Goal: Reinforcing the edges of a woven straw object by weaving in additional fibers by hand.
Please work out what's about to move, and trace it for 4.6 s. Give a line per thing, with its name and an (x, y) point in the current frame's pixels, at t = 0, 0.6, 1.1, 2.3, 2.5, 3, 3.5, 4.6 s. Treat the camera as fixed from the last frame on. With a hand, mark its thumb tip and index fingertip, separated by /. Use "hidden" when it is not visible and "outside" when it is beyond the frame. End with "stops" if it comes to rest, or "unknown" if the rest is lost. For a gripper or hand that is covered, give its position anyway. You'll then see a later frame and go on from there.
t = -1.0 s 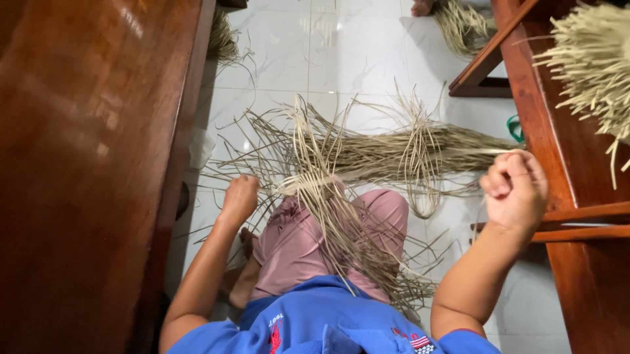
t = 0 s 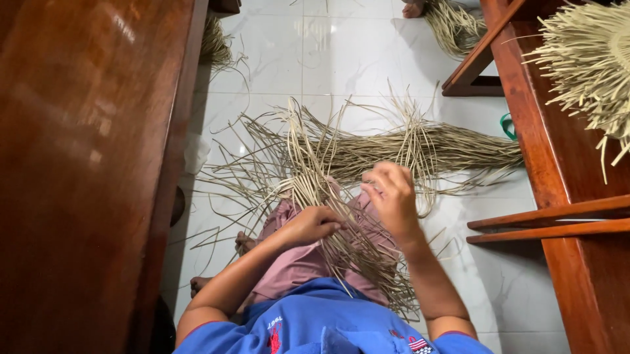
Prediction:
single pale straw strand: (356, 195) (331, 206) (326, 192) (342, 193) (363, 254) (341, 211) (346, 207) (346, 186)
left hand: (339, 228)/(343, 226) (331, 176)/(335, 179) (315, 153)/(321, 154) (311, 159)/(308, 134) (351, 210)/(361, 202) (325, 154)/(325, 152) (207, 105)/(210, 102) (336, 180)/(337, 179)
right hand: (360, 187)/(365, 180) (328, 202)/(329, 218) (325, 207)/(325, 228) (360, 217)/(362, 237) (370, 206)/(365, 234) (359, 212)/(361, 237) (391, 242)/(396, 262) (340, 188)/(338, 182)

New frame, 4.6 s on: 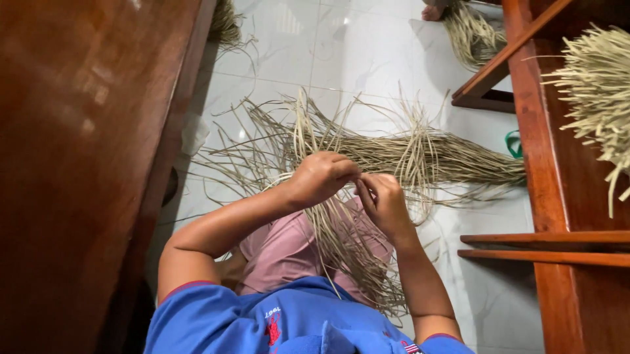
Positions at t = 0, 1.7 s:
single pale straw strand: (362, 183) (373, 225)
left hand: (353, 176)/(354, 175) (315, 114)/(323, 113)
right hand: (357, 184)/(355, 178) (412, 133)/(406, 129)

